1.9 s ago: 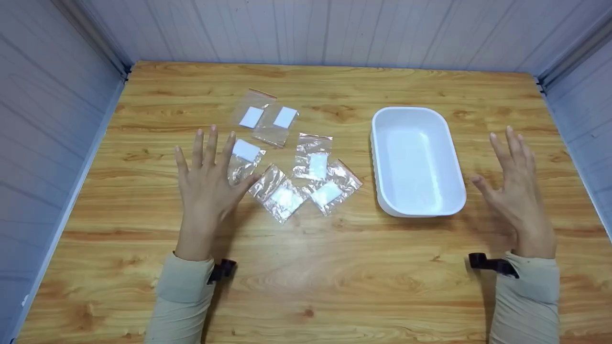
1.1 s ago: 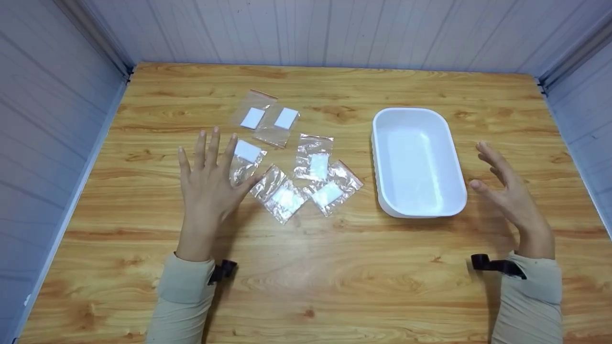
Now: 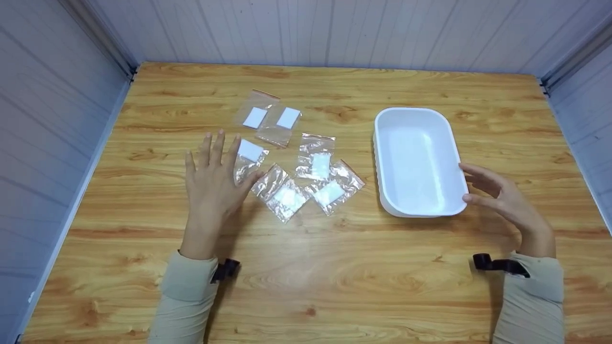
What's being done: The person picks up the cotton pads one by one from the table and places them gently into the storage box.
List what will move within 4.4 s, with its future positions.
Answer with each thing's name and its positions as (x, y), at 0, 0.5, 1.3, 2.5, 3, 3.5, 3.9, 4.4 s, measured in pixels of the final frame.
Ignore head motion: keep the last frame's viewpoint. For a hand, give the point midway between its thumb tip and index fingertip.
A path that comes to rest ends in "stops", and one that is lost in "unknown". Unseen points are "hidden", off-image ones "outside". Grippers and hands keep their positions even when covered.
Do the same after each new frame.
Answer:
bagged white cotton pad: (285, 195) (285, 195) (285, 195) (285, 196) (285, 196) (284, 199) (289, 199) (305, 189)
left hand: (247, 153) (256, 156) (260, 173) (259, 181) (259, 182) (261, 177) (272, 174) (293, 170)

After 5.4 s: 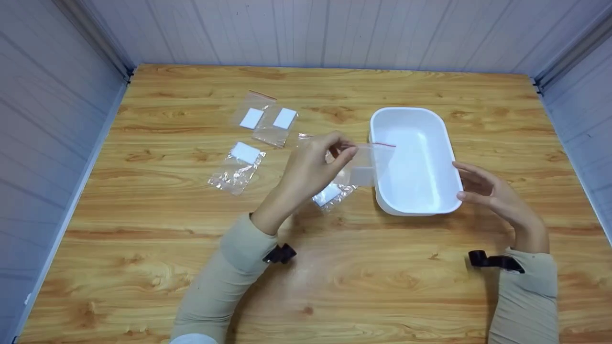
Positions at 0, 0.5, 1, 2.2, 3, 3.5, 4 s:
bagged white cotton pad: (363, 172) (401, 173) (417, 181) (401, 187) stops
left hand: (353, 148) (391, 152) (408, 163) (396, 160) (370, 164) (342, 162) (324, 152)

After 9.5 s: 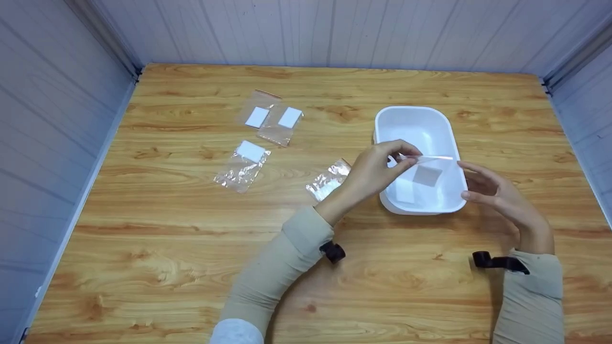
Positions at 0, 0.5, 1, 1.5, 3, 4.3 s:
bagged white cotton pad: (427, 173) (433, 186) (437, 195) (436, 198) (414, 189) (414, 189)
left hand: (415, 157) (423, 169) (429, 179) (430, 184) (392, 157) (344, 159)

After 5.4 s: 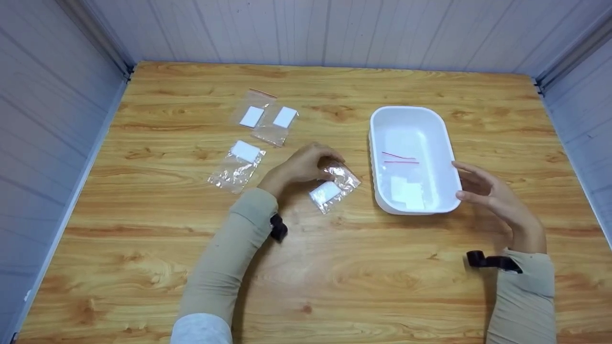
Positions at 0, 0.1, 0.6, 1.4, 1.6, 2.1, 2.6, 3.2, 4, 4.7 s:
bagged white cotton pad: (328, 190) (328, 190) (327, 192) (327, 200) (330, 202) (335, 201) (341, 196) (354, 186) (388, 167) (409, 177)
left hand: (337, 169) (337, 169) (337, 170) (335, 174) (335, 174) (335, 172) (336, 167) (343, 156) (371, 136) (402, 144)

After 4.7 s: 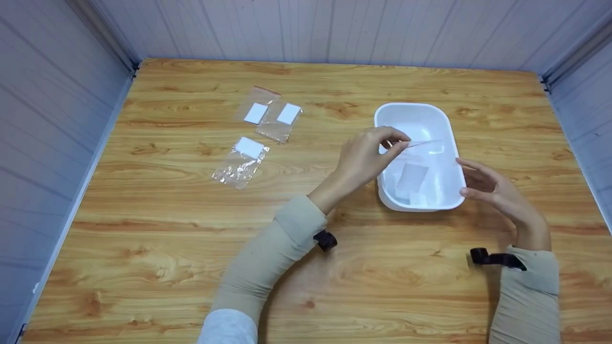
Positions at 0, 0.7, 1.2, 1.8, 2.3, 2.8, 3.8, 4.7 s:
left hand: (406, 141) (416, 145) (412, 145) (411, 147) (407, 147) (397, 152) (353, 163) (299, 165)

